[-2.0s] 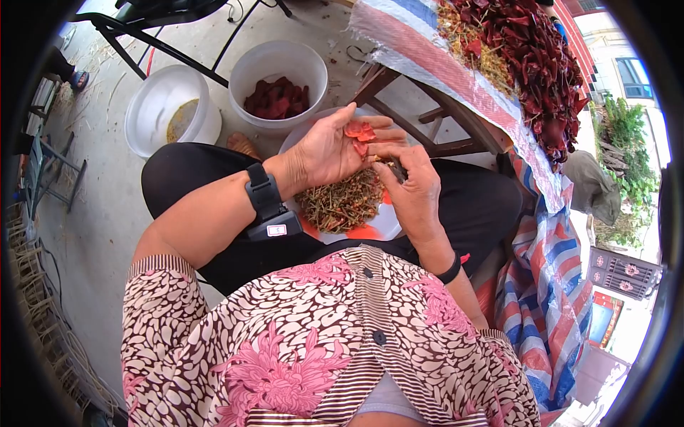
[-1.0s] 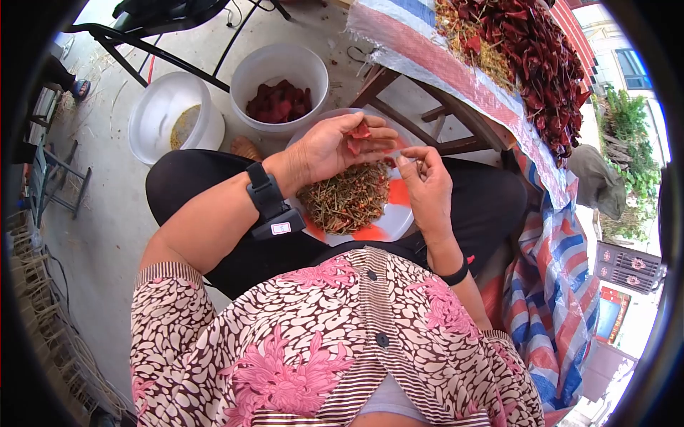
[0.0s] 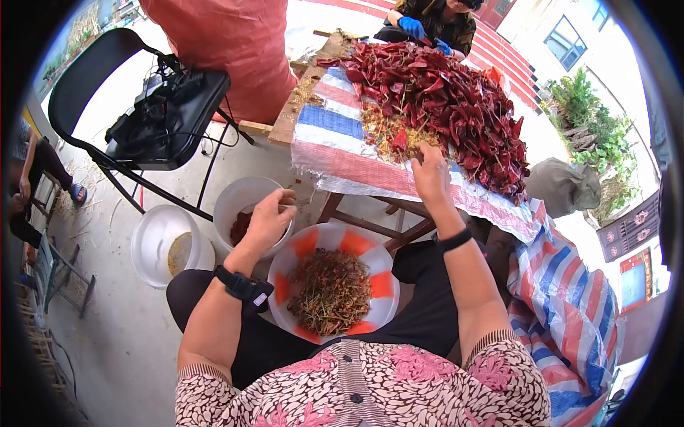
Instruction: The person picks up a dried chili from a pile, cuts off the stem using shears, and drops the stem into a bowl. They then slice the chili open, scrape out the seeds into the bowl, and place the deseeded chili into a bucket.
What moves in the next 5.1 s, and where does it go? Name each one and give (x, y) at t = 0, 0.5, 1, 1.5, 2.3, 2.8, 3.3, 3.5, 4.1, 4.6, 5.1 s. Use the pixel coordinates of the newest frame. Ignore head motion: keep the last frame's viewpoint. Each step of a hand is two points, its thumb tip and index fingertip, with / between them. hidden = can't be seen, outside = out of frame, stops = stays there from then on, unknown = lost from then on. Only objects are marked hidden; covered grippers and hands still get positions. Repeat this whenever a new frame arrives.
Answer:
small metal shears: (418, 155) (419, 135) (367, 210) (379, 211) (381, 232) (371, 270) (371, 240) (368, 240) (358, 243) (361, 240) (361, 264)
dried red chili: (400, 140) (381, 168) (359, 200) (348, 212) (355, 237) (337, 224) (337, 223) (338, 227) (334, 231) (343, 231) (343, 242)
left hand: (294, 210)/(292, 196) (331, 202)/(332, 189) (353, 213)/(361, 184) (348, 223)/(350, 204) (354, 245)/(355, 237) (343, 237)/(351, 220) (338, 236)/(341, 228) (337, 238)/(340, 229) (336, 244)/(335, 238) (342, 242)/(342, 236) (343, 243)/(347, 251)
right hand: (416, 160)/(416, 148) (411, 136)/(417, 122) (349, 206)/(356, 196) (357, 208)/(359, 210) (369, 217)/(367, 223) (367, 276)/(379, 267) (359, 250)/(366, 233) (360, 248)/(367, 231) (346, 248)/(352, 244) (356, 247)/(352, 245) (366, 247)/(352, 264)

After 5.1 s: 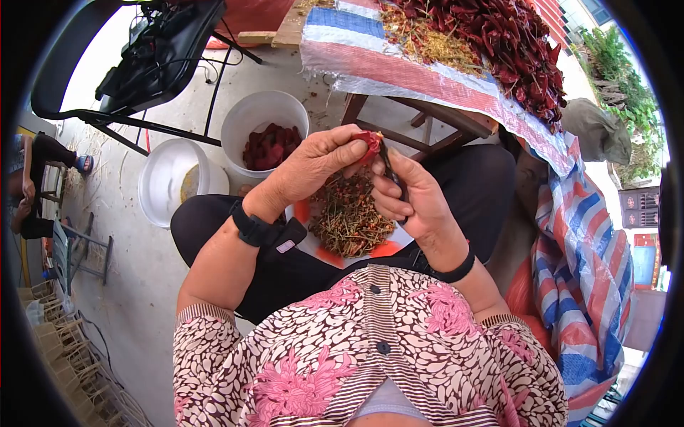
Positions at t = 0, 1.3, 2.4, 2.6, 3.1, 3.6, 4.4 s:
small metal shears: (391, 171) (401, 172) (410, 164) (412, 154) (401, 155) (391, 162) (406, 160)
dried red chili: (368, 144) (381, 178) (374, 162) (374, 157) (364, 146) (364, 152) (361, 151)
left hand: (368, 144)/(373, 155) (378, 176)/(387, 174) (373, 165)/(377, 176) (373, 161)/(383, 166) (367, 150)/(370, 154) (369, 160)/(366, 159) (364, 158)/(366, 161)
right hand: (397, 150)/(380, 171) (388, 173)/(382, 152) (385, 166)/(387, 160) (388, 160)/(389, 157) (391, 162)/(393, 156) (380, 166)/(390, 157) (388, 163)/(386, 163)

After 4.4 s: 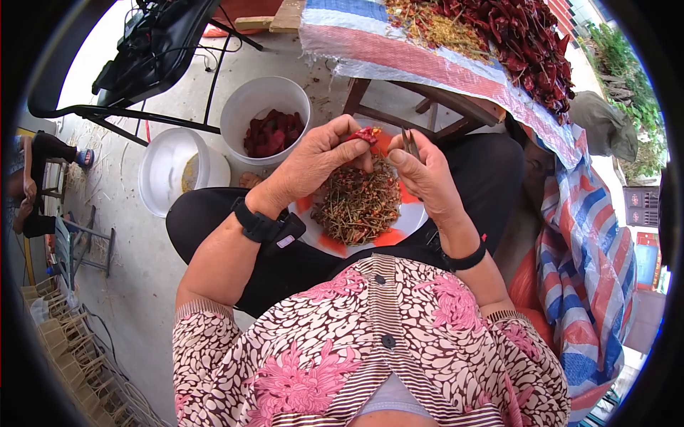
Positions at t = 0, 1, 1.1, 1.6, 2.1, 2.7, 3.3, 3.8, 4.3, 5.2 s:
small metal shears: (410, 146) (382, 168) (394, 158) (513, 62) (522, 55) (443, 93) (422, 107) (431, 115) (436, 125) hidden
dried red chili: (363, 137) (269, 89) (267, 98) hidden hidden hidden hidden hidden hidden hidden
dried red chili: hidden hidden hidden hidden hidden (398, 99) (388, 102) (403, 116) (381, 120) hidden
left hand: (366, 144)/(368, 147) (279, 92)/(270, 82) (267, 97)/(252, 78) (313, 88)/(306, 61) (355, 74)/(358, 55) (399, 106)/(406, 105) (396, 117)/(397, 121) (396, 131)/(393, 120) (395, 140)/(392, 110) (332, 116)/(337, 95)
right hand: (391, 150)/(390, 150) (373, 176)/(374, 169) (384, 165)/(385, 164) (516, 71)/(514, 59) (520, 56)/(523, 48) (416, 86)/(413, 86) (391, 94)/(398, 93) (422, 99)/(416, 101) (414, 124)/(412, 135) (491, 43)/(493, 41)

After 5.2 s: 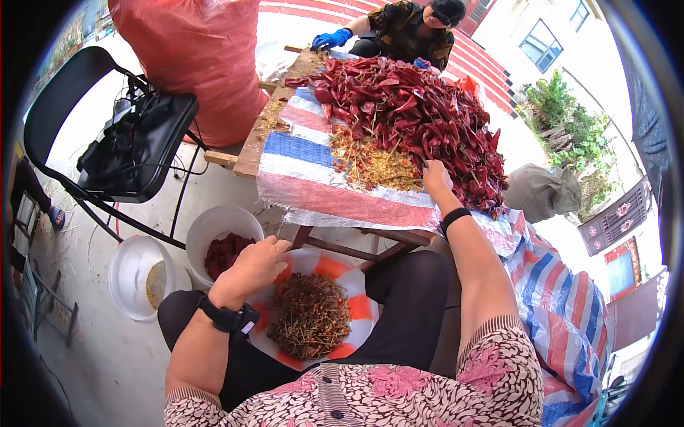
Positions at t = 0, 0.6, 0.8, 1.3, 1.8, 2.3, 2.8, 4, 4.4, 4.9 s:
small metal shears: hidden hidden hidden (360, 256) (348, 251) (356, 258) (395, 253) hidden (337, 267) (348, 266)
long dried red chili: hidden (327, 238) (315, 249) (319, 257) (320, 255) (331, 269) (310, 281) hidden hidden hidden
curved dried red chili: hidden (413, 214) (413, 214) (413, 214) (413, 214) (413, 214) (413, 214) (413, 201) (313, 260) (313, 273)
left hand: (283, 264)/(287, 245) (324, 237)/(329, 235) (320, 249)/(322, 242) (326, 272)/(330, 248) (324, 259)/(329, 260) (331, 280)/(332, 268) (314, 291)/(318, 273) (317, 270)/(320, 251) (322, 260)/(326, 251) (321, 272)/(326, 263)
right hand: (424, 167)/(426, 164) (340, 287)/(332, 266) (329, 302)/(317, 284) (339, 253)/(332, 246) (324, 251)/(327, 241) (348, 247)/(341, 249) (374, 250)/(371, 253) (416, 196)/(428, 187) (323, 272)/(325, 261) (324, 269)/(326, 257)

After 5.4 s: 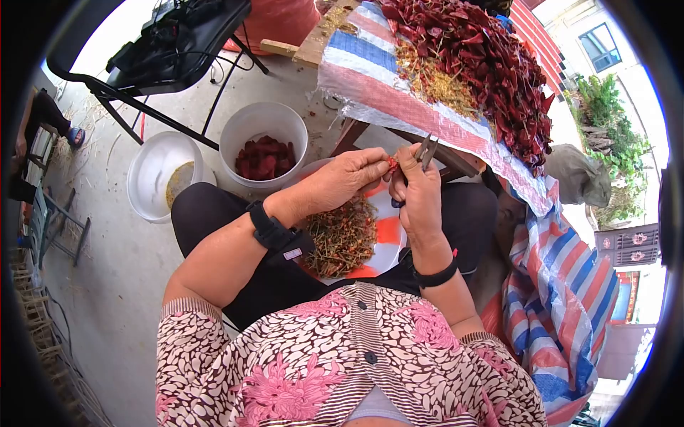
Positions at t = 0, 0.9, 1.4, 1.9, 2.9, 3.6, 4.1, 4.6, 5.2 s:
small metal shears: (422, 157) (391, 195) (490, 119) (496, 101) (442, 156) (462, 124) (471, 110) (479, 96) (411, 138)
wide dried red chili: hidden hidden hidden hidden (403, 141) (345, 116) hidden hidden hidden
pointed dried red chili: hidden hidden hidden hidden hidden hidden hidden (447, 103) (383, 136)
left hand: (390, 164)/(388, 179) (312, 146)/(312, 140) (306, 154)/(306, 143) (338, 158)/(341, 148) (400, 152)/(408, 127) (343, 127)/(343, 109) (304, 148)/(297, 120) (381, 143)/(382, 119) (383, 127)/(386, 140)
right hand: (406, 149)/(402, 160) (379, 198)/(390, 187) (480, 125)/(476, 122) (488, 98)/(484, 95) (420, 150)/(419, 142) (444, 124)/(443, 119) (475, 93)/(472, 87) (462, 96)/(459, 91) (391, 136)/(395, 132)

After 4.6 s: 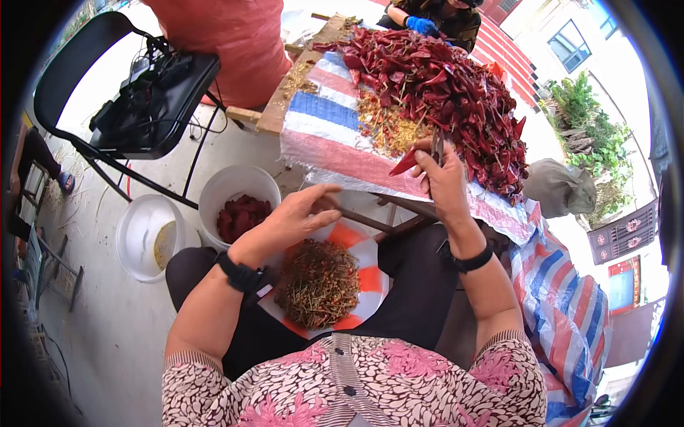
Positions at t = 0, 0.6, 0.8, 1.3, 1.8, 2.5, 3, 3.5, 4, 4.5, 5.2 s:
small metal shears: (437, 151) (367, 210) (341, 227) (375, 213) (368, 226) (356, 245) (351, 243) (358, 238) (352, 238) (360, 265) (366, 259)
pointed dried red chili: (405, 163) (339, 210) (327, 214) (338, 235) (328, 227) (330, 231) (330, 235) (337, 230) (335, 230) (340, 243) (340, 256)
left hand: (338, 217)/(340, 189) (338, 202)/(344, 212) (330, 196)/(336, 207) (346, 216)/(344, 231) (328, 214)/(331, 229) (331, 214)/(331, 224) (333, 221)/(331, 229) (336, 227)/(338, 216) (338, 237)/(337, 239) (338, 248)/(339, 253) (338, 258)/(339, 264)
right hand: (419, 154)/(416, 148) (347, 210)/(350, 206) (340, 221)/(337, 214) (361, 202)/(356, 213) (359, 252)/(363, 249) (352, 257)/(357, 232) (347, 252)/(354, 233) (350, 245)/(355, 230) (350, 248)/(358, 231) (366, 256)/(349, 265) (353, 269)/(358, 247)

